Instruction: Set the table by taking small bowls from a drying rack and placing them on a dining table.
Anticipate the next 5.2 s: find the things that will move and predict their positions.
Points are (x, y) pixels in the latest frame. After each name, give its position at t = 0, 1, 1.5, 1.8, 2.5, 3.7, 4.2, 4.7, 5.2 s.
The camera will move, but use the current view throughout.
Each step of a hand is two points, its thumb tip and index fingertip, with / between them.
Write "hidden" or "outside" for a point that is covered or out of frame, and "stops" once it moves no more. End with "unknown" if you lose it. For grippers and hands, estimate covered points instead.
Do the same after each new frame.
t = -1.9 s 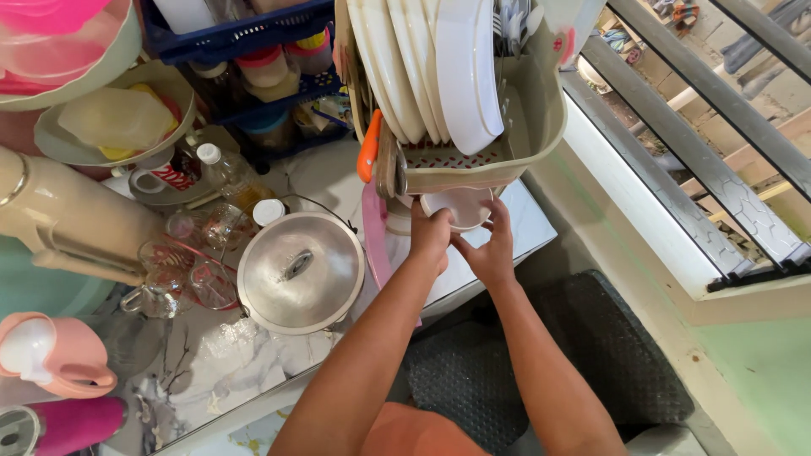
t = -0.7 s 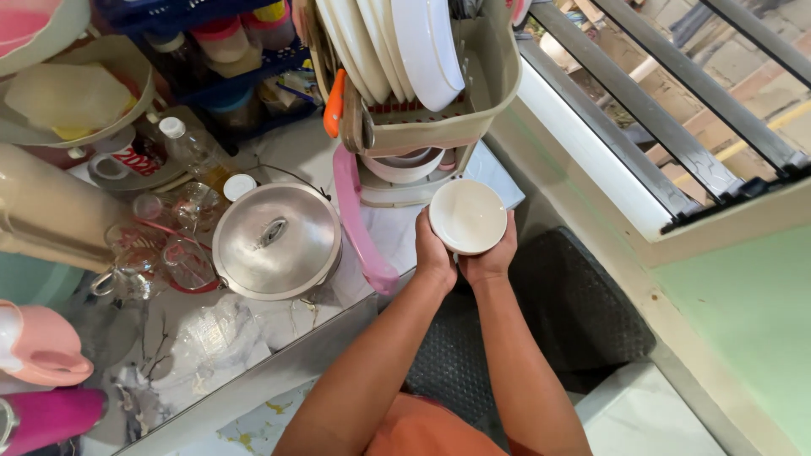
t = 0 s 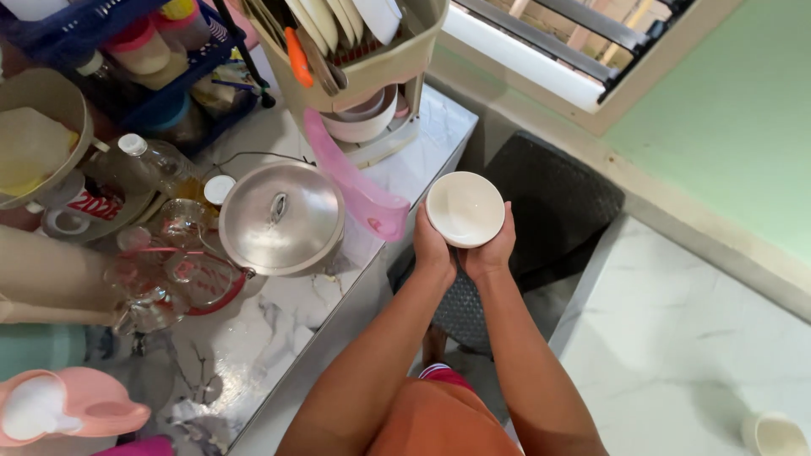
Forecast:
small cream bowl: (465, 209) (402, 323) (403, 429) outside outside outside outside outside outside
left hand: (418, 207)/(440, 194) (354, 316)/(382, 303) (353, 415)/(383, 398) outside/(390, 449) outside outside outside outside outside
right hand: (509, 204)/(475, 192) (448, 328)/(421, 309) (454, 447)/(427, 419) outside outside outside outside outside outside

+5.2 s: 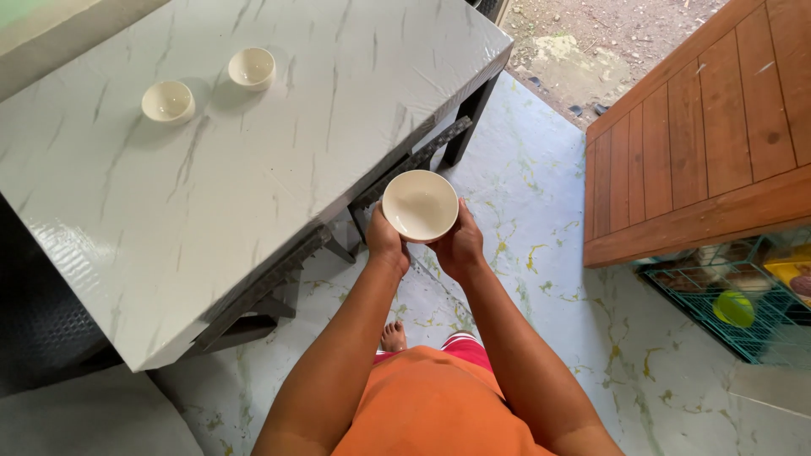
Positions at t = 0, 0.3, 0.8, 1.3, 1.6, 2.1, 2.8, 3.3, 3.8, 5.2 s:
small cream bowl: (419, 205) (429, 180) (465, 130) (482, 102) (467, 81) (437, 52) (419, 15) (388, 22) (337, 26) outside
left hand: (383, 200)/(400, 193) (390, 178)/(408, 174) (429, 132)/(441, 126) (450, 102)/(462, 99) (438, 77)/(449, 76) (404, 51)/(410, 47) (400, 25)/(392, 19) (369, 33)/(364, 24) (320, 42)/(314, 33) (287, 15)/(278, 10)
right hand: (462, 199)/(432, 195) (471, 171)/(442, 166) (508, 113)/(476, 113) (519, 83)/(487, 88) (503, 64)/(475, 72) (471, 37)/(457, 47) (445, 1)/(429, 4) (411, 2)/(404, 12) (361, 4)/(354, 16) outside

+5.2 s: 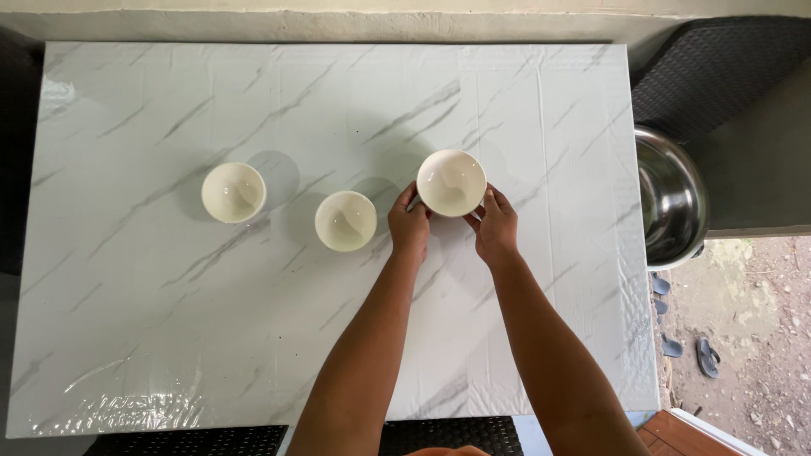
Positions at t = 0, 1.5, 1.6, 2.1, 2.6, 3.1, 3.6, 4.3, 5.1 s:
small cream bowl: (451, 182) (473, 205) (473, 205) (473, 205) (473, 205) (473, 205) (473, 205) (473, 205) hidden
left hand: (421, 204)/(419, 181) (480, 305)/(470, 275) (484, 318)/(476, 290) (486, 374)/(480, 351) (508, 433)/(500, 406) outside outside outside outside
right hand: (491, 192)/(481, 184) (511, 296)/(506, 278) (509, 314)/(501, 295) (524, 381)/(511, 364) (541, 436)/(526, 422) outside outside outside outside

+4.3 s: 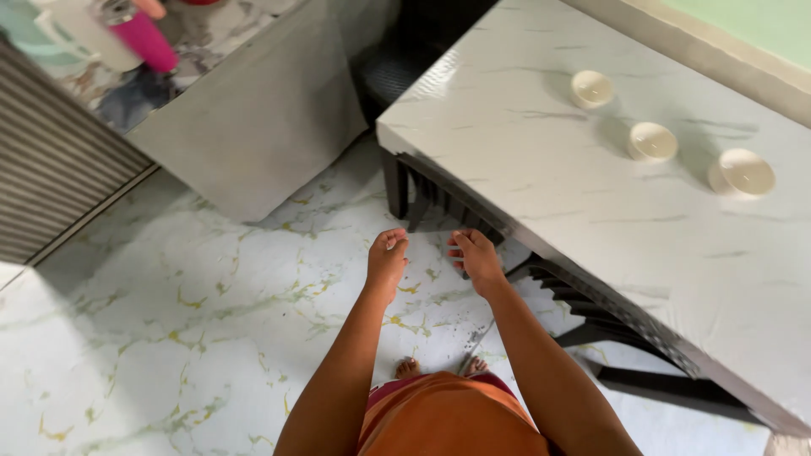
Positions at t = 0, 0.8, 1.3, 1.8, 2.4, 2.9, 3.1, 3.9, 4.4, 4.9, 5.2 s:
left hand: (405, 240)/(403, 233) (344, 169)/(343, 169) (338, 139)/(337, 139) (292, 109)/(294, 113) (291, 61)/(293, 68) (314, 15)/(317, 23) outside/(317, 8) outside outside outside outside
right hand: (458, 233)/(453, 237) (374, 157)/(374, 164) (370, 133)/(372, 140) (328, 93)/(329, 101) (324, 51)/(325, 59) (343, 9)/(344, 19) outside/(342, 3) outside outside outside outside

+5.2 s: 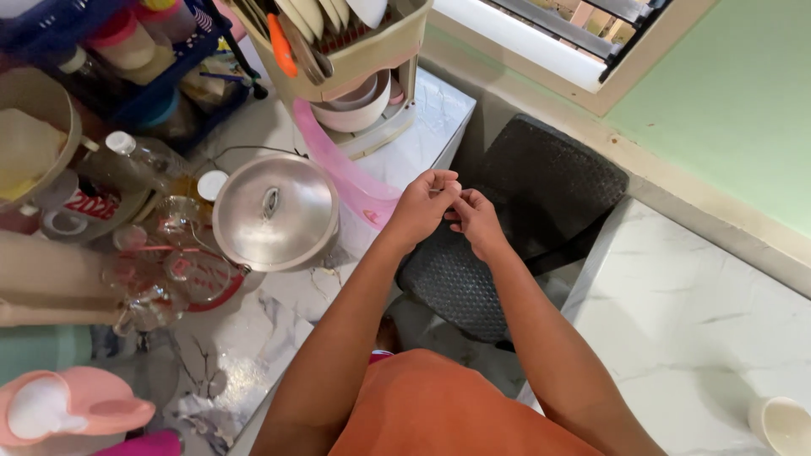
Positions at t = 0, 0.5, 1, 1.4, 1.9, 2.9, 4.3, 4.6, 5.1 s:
small cream bowl: (350, 95) (350, 95) (350, 95) hidden hidden (406, 97) (436, 113) (453, 131) (467, 186)
left hand: (455, 187)/(455, 179) (435, 124)/(424, 121) (395, 82)/(382, 87) (397, 89)/(379, 99) (384, 81)/(370, 88) (398, 67)/(369, 77) (434, 107)/(425, 87) (451, 115)/(443, 111) (435, 171)/(436, 175)
right hand: (454, 194)/(451, 198) (436, 147)/(435, 150) (403, 82)/(403, 91) (393, 68)/(394, 52) (371, 73)/(387, 39) (399, 73)/(404, 55) (477, 80)/(445, 76) (496, 108)/(459, 102) (512, 185)/(476, 171)

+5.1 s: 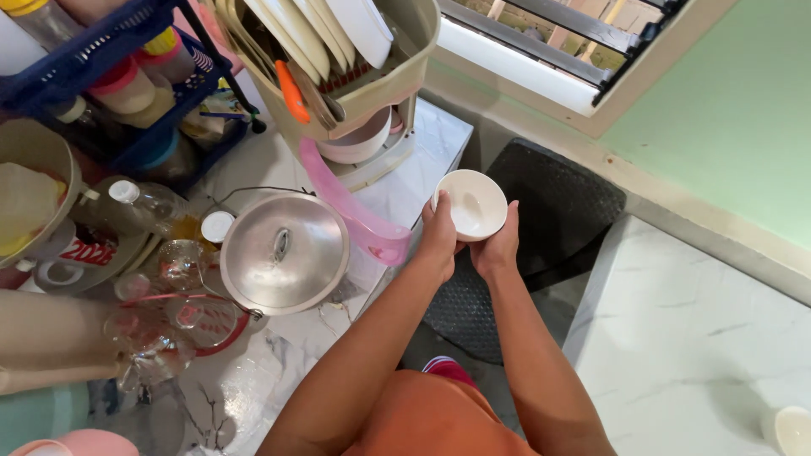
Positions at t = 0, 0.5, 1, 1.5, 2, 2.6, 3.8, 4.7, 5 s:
small cream bowl: (470, 205) (471, 271) (429, 335) (382, 378) (320, 435) outside outside outside outside
left hand: (442, 192)/(441, 196) (428, 272)/(447, 261) (384, 336)/(401, 323) (337, 377)/(359, 371) (274, 430)/(301, 425) outside outside outside outside
right hand: (516, 203)/(481, 190) (520, 273)/(487, 257) (475, 334)/(450, 321) (426, 382)/(407, 367) (360, 445)/(344, 427) outside outside outside outside

